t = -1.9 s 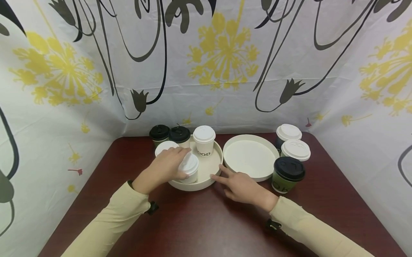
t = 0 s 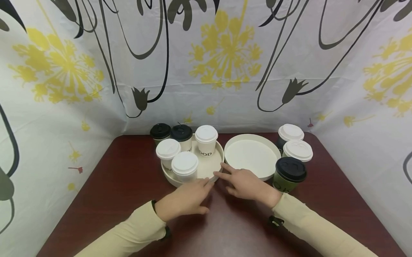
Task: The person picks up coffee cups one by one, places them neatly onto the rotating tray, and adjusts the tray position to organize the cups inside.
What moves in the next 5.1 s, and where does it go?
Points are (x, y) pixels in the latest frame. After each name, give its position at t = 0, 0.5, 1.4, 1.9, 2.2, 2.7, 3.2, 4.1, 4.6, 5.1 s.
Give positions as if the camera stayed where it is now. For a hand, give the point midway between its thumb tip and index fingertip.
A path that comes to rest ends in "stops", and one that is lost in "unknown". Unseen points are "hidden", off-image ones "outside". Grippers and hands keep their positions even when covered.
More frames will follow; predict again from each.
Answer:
white cup with white lid: (185, 168) (181, 167) (176, 165) (174, 164) (174, 164) (172, 162) (171, 160) (170, 156) stops
white cup with white lid: (169, 154) (168, 151) (169, 145) (170, 144) (171, 142) (173, 141) (175, 139) (180, 138) stops
white cup with black lid: (182, 138) (185, 138) (189, 137) (191, 137) (192, 137) (194, 137) (197, 136) (201, 135) stops
white cup with white lid: (207, 141) (208, 143) (211, 145) (211, 147) (211, 148) (212, 150) (212, 152) (210, 155) stops
left hand: (215, 196) (210, 199) (200, 203) (197, 203) (195, 203) (191, 203) (187, 204) (178, 203) (160, 178) (164, 127)

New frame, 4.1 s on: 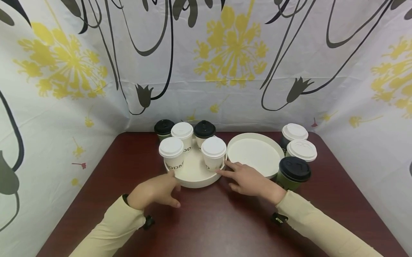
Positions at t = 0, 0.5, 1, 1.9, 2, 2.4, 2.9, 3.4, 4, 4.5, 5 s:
white cup with white lid: (173, 153) (178, 147) stops
green cup with black lid: (164, 131) (164, 131) (164, 131) (167, 129) (167, 130) (167, 129) (166, 129) (160, 133) (155, 135) (151, 137) (146, 144)
left hand: (181, 201) (163, 176) (167, 125) (171, 125) (171, 125) (171, 125) (169, 125) (162, 124) (156, 123) (153, 124) (150, 134)

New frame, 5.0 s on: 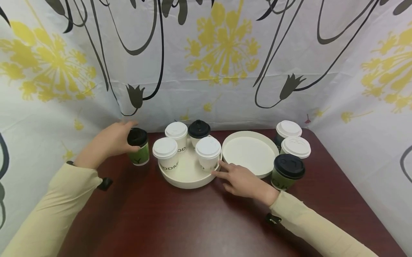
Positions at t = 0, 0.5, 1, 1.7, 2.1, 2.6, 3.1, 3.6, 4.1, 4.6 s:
green cup with black lid: (138, 146) (139, 157) (142, 164) (164, 171) (176, 165) (184, 161) (186, 163) stops
left hand: (143, 135) (144, 146) (148, 153) (169, 162) (181, 158) (189, 154) (191, 157) (191, 159) stops

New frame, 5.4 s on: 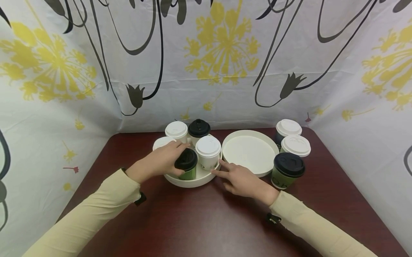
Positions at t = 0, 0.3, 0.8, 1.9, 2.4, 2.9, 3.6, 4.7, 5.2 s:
left hand: (190, 158) (190, 158) (191, 158) (198, 165) (210, 178) (221, 189) (237, 185) (236, 178) (236, 179)
right hand: (221, 178) (221, 177) (221, 178) (221, 178) (228, 175) (237, 173) (260, 163) (286, 163) (286, 162)

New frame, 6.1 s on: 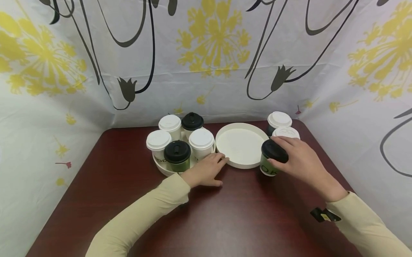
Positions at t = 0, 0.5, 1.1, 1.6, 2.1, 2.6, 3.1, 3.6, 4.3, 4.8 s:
green cup with black lid: (273, 158) (268, 158) (262, 153) (255, 145) (249, 145) (247, 148) stops
right hand: (274, 150) (269, 149) (264, 144) (256, 137) (249, 137) (247, 140) (246, 142) (245, 143) (247, 142) (270, 147)

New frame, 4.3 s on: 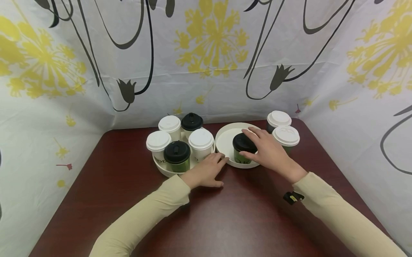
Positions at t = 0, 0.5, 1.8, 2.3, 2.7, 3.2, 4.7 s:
green cup with black lid: (244, 148) (245, 148) (238, 147) (237, 146) (236, 146) (231, 144) (226, 138)
right hand: (246, 142) (269, 146) (262, 167) (265, 165) (266, 165) (260, 168) (256, 170)

